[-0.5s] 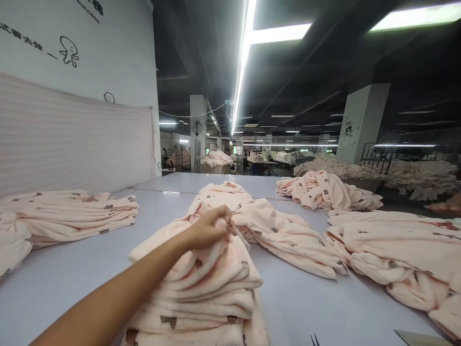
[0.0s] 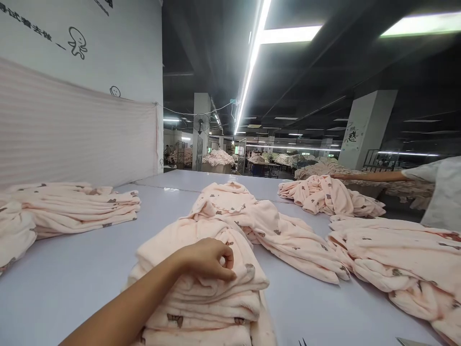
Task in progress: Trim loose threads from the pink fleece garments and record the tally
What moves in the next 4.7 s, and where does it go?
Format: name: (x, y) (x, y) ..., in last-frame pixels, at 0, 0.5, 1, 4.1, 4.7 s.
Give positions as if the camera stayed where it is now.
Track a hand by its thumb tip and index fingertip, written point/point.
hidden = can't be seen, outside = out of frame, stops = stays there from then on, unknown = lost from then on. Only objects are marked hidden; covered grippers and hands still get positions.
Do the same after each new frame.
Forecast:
green-handled thread snips: hidden hidden (238, 277) (287, 306) (240, 282)
stack of pink fleece garments: (203, 279) (194, 288) (187, 278) (201, 292) (185, 283)
left hand: (234, 282)/(229, 276) (217, 261)/(216, 260) (217, 250)/(219, 248) (229, 288)/(222, 273) (208, 247)/(206, 244)

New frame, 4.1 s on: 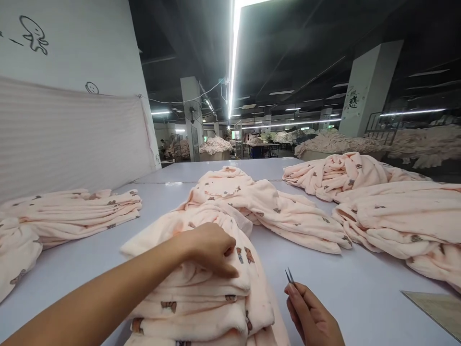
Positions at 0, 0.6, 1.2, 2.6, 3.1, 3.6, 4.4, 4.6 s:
green-handled thread snips: (291, 280) (239, 266) (241, 244) hidden hidden (270, 280) (218, 267) (223, 277)
stack of pink fleece garments: (202, 279) (183, 273) (190, 269) (187, 276) (192, 277) (194, 282) (187, 280) (183, 281)
left hand: (229, 271)/(222, 257) (203, 235)/(202, 232) (215, 238)/(209, 245) (213, 235)/(221, 237) (228, 272)/(229, 263) (214, 290)/(208, 282) (198, 263)/(206, 258) (194, 259)/(208, 256)
right hand: (284, 287)/(284, 295) (220, 258)/(230, 266) (228, 239)/(232, 246) unknown

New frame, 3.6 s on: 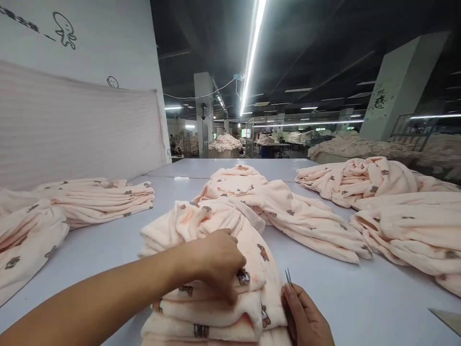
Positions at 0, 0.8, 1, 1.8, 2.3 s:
green-handled thread snips: (290, 281) (239, 262) (246, 272) (227, 252) (260, 244)
stack of pink fleece garments: (215, 274) (209, 271) (204, 271) (201, 260) (202, 266)
left hand: (234, 284)/(228, 275) (219, 256)/(226, 252) (214, 252)/(228, 250) (213, 247)/(220, 240) (225, 240)/(223, 246)
right hand: (282, 284)/(279, 295) (228, 261)/(228, 261) (233, 262)/(234, 272) (227, 257)/(223, 273) (240, 241)/(249, 248)

